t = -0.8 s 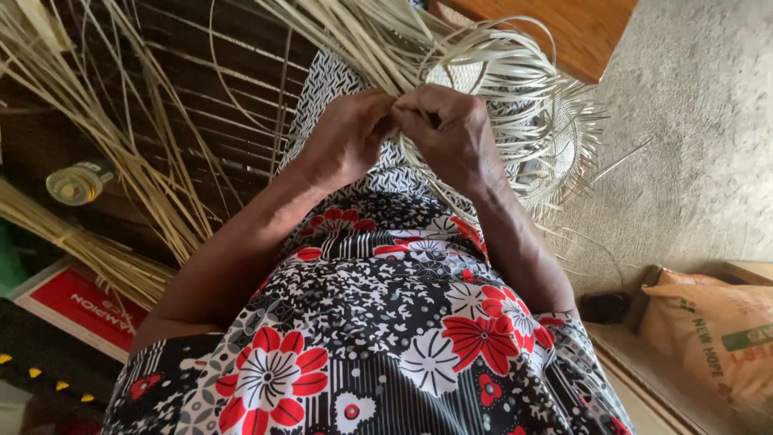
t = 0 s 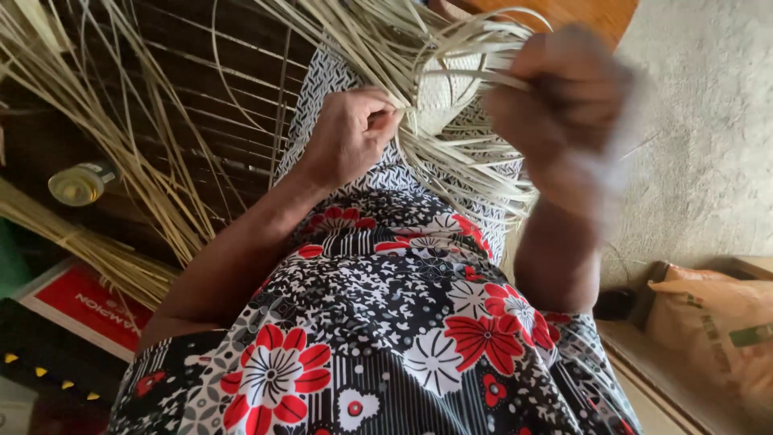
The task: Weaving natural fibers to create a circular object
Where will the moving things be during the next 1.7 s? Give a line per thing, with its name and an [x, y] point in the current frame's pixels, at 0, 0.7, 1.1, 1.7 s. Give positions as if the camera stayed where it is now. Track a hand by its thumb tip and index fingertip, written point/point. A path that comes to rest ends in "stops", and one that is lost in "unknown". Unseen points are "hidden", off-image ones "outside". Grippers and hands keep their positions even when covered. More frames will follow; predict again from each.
left hand: [396, 115]/[387, 136] [403, 111]/[394, 118] [396, 105]/[400, 106] [397, 106]/[394, 111]
right hand: [488, 103]/[489, 81] [398, 129]/[415, 140] [456, 121]/[460, 121] [402, 139]/[403, 145]

